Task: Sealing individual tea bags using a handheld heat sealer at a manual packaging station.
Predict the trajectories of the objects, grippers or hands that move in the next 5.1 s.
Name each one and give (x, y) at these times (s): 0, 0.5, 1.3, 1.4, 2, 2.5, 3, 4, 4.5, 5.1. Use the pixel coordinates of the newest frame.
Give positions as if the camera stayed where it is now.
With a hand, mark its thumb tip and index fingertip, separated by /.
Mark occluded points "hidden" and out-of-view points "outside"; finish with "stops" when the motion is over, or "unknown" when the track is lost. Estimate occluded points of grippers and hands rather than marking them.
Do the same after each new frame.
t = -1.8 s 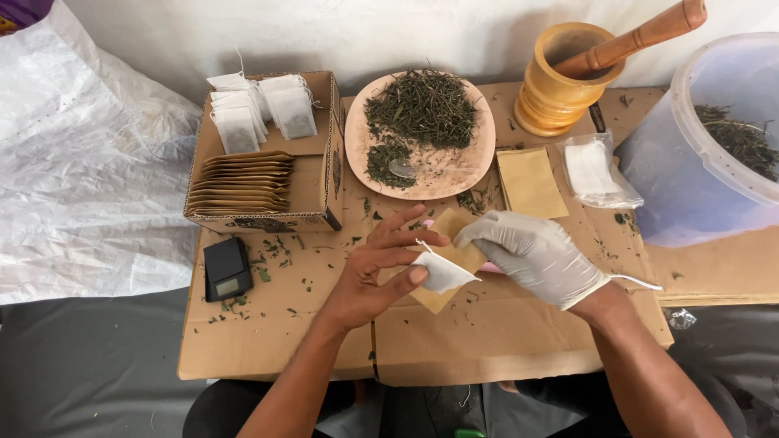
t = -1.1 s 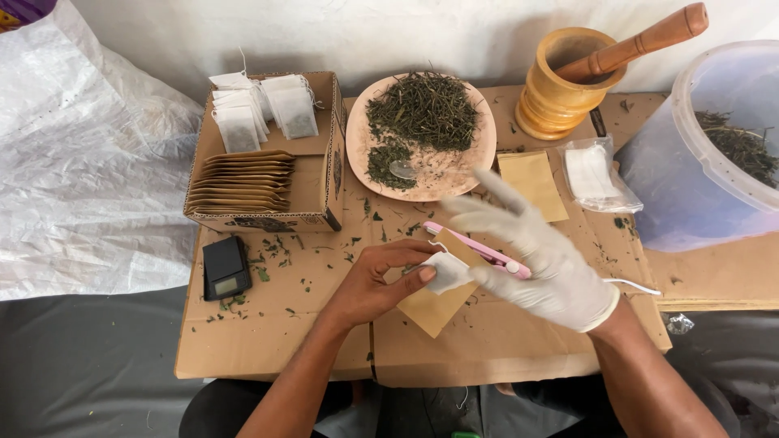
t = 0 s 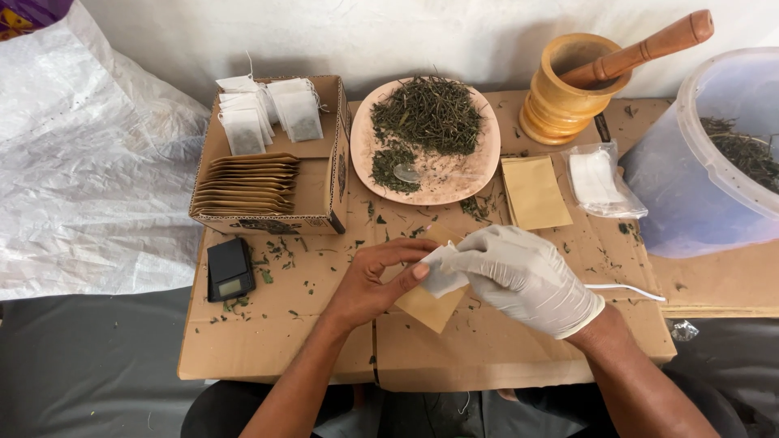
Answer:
white tea bag: (443, 270) hidden hidden hidden hidden (460, 331) (451, 346) hidden hidden (470, 246)
brown kraft paper pouch: (435, 294) (428, 273) (415, 278) (415, 281) (424, 288) (426, 291) (430, 305) (442, 311) (440, 310) (419, 282)
left hand: (430, 267)/(441, 255) (403, 257)/(430, 265) (429, 266)/(418, 274) (427, 264)/(419, 274) (431, 277)/(422, 286) (451, 336)/(444, 243) (452, 341)/(453, 266) (464, 346)/(471, 264) (464, 345)/(466, 269) (443, 313)/(423, 248)
right hand: (467, 263)/(455, 270) (466, 262)/(471, 243) (437, 282)/(454, 289) (434, 284)/(454, 292) (442, 289)/(439, 281) (447, 290)/(454, 291) (453, 303)/(468, 300) (452, 300)/(453, 289) (443, 296)/(439, 282) (464, 260)/(460, 248)

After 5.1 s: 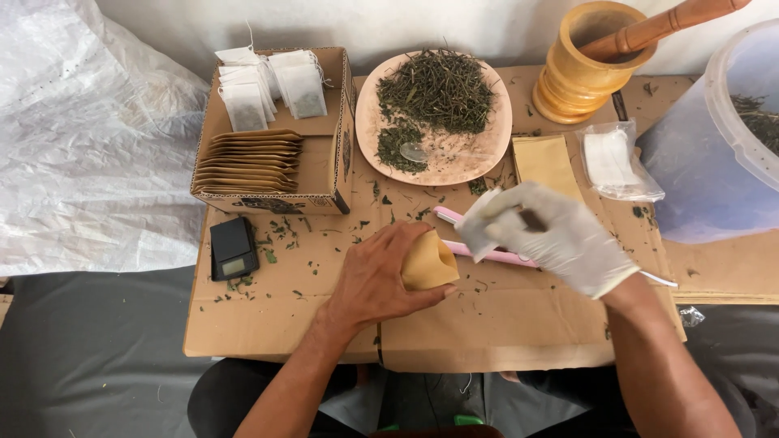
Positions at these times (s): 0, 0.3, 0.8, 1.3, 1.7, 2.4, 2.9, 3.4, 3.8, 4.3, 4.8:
white tea bag: (481, 226) (496, 231) (475, 240) (473, 234) (474, 230) (469, 232) (453, 230) (445, 239) (441, 243) hidden hidden
left hand: (451, 295)/(432, 229) (454, 286)/(428, 226) (462, 297)/(436, 229) (464, 298)/(432, 226) (465, 296)/(434, 221) (465, 293)/(432, 218) (462, 271)/(414, 215) (455, 268)/(424, 215) (454, 267)/(429, 219) (456, 273)/(435, 225) (375, 236)/(416, 226)
right hand: (475, 241)/(470, 229) (519, 222)/(509, 220) (489, 237)/(481, 234) (489, 231)/(481, 227) (491, 224)/(484, 222) (486, 227)/(479, 231) (456, 242)/(459, 183) (440, 246)/(444, 239) (436, 256)/(425, 242) (427, 267)/(432, 254) (450, 256)/(438, 235)

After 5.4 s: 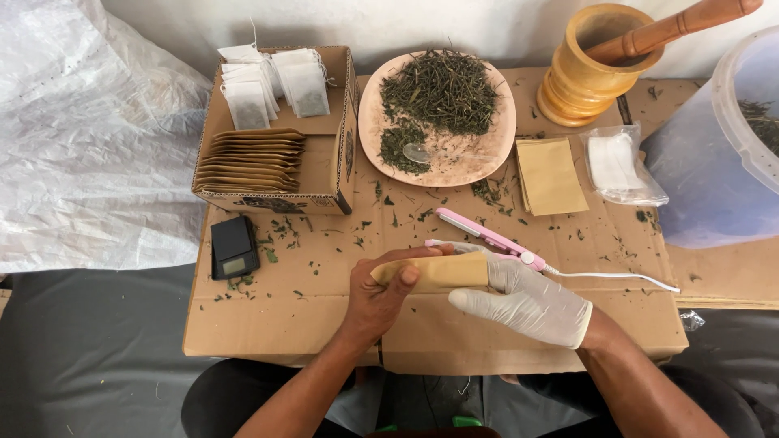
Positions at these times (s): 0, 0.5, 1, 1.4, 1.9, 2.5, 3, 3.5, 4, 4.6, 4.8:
brown kraft paper pouch: (433, 271) (439, 256) (439, 259) (436, 247) (447, 287) (441, 279) (442, 287) (433, 296) (416, 303) (409, 301) (408, 306)
left hand: (418, 265)/(440, 246) (438, 279)/(443, 233) (441, 286)/(452, 270) (445, 272)/(456, 251) (446, 309)/(445, 305) (443, 269)/(446, 269) (424, 255)/(430, 244) (414, 256)/(420, 242) (400, 254)/(409, 245) (395, 251)/(407, 246) (395, 253)/(405, 251)
right hand: (448, 296)/(428, 269) (438, 272)/(435, 222) (453, 275)/(451, 247) (465, 248)/(478, 217) (471, 279)/(486, 273) (451, 263)/(461, 257) (452, 257)/(466, 246) (444, 249)/(433, 217) (441, 263)/(426, 251) (434, 261)/(418, 253) (434, 266)/(421, 257)

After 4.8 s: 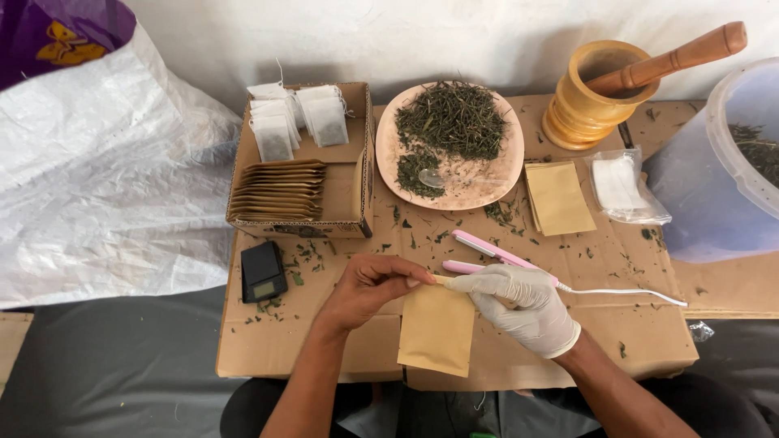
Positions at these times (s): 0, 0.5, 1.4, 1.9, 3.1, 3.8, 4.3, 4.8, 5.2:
brown kraft paper pouch: (437, 326) (442, 338) (449, 306) (415, 282) (441, 286) (439, 285) (441, 285) (438, 296) (437, 302)
pink handheld heat sealer: (497, 259) (497, 259) (497, 259) (512, 268) (463, 279) (444, 282) (466, 282) (469, 288) (473, 290)
left hand: (422, 276)/(431, 275) (433, 304)/(454, 309) (446, 305)/(450, 281) (407, 278)/(410, 266) (442, 275)/(442, 262) (442, 276)/(443, 263) (442, 280)/(439, 243) (441, 281)/(440, 252) (444, 284)/(442, 250)
right hand: (460, 289)/(449, 281) (468, 303)/(456, 300) (481, 277)/(481, 265) (487, 283)/(500, 237) (469, 287)/(474, 241) (467, 280)/(468, 243) (465, 285)/(467, 249) (464, 292)/(459, 258) (462, 291)/(456, 258)

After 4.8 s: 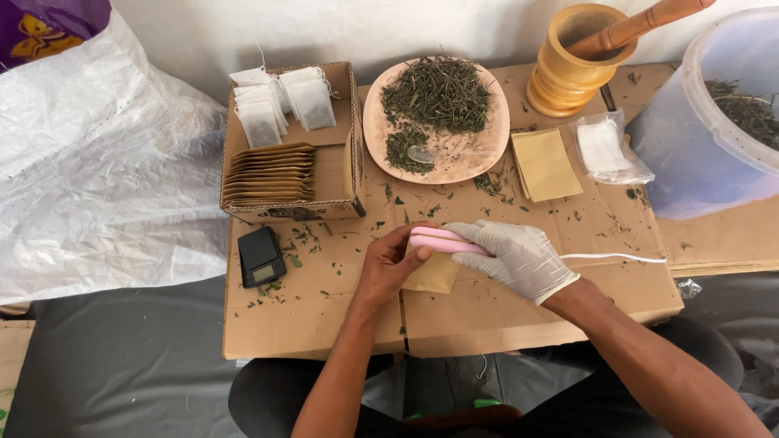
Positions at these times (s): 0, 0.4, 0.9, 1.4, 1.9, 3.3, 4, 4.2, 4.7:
pink handheld heat sealer: (456, 242) (457, 244) (457, 243) (457, 240) (457, 240) (463, 225) stops
left hand: (434, 250)/(432, 223) (437, 253)/(433, 221) (435, 252)/(430, 218) (429, 251)/(425, 223) (426, 250)/(422, 224) (441, 250)/(439, 247) (443, 252)/(441, 252) stops
right hand: (457, 259)/(451, 228) (455, 258)/(448, 227) (455, 258)/(449, 228) (455, 254)/(451, 225) (456, 253)/(450, 226) (461, 241)/(458, 212) stops

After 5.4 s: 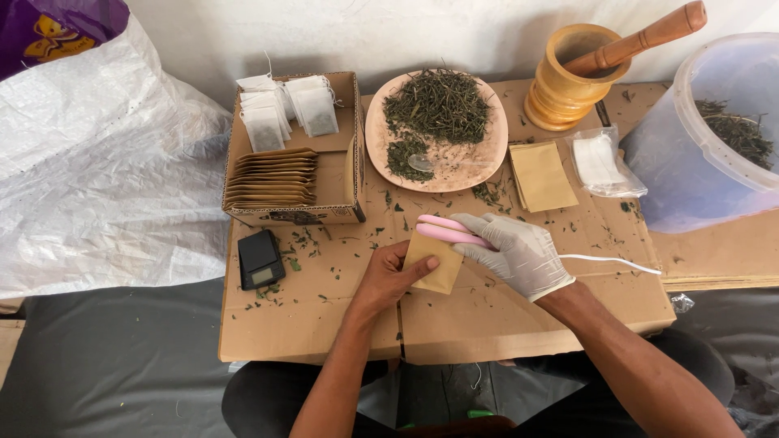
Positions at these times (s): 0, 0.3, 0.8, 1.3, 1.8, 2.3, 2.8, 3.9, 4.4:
right hand: (459, 248)/(457, 219) (457, 248)/(456, 219) (452, 255)/(457, 226) (460, 251)/(454, 234) (467, 255)/(456, 239) (468, 256)/(455, 240) (469, 255)/(458, 239) (463, 252)/(460, 230) (457, 255)/(461, 223)

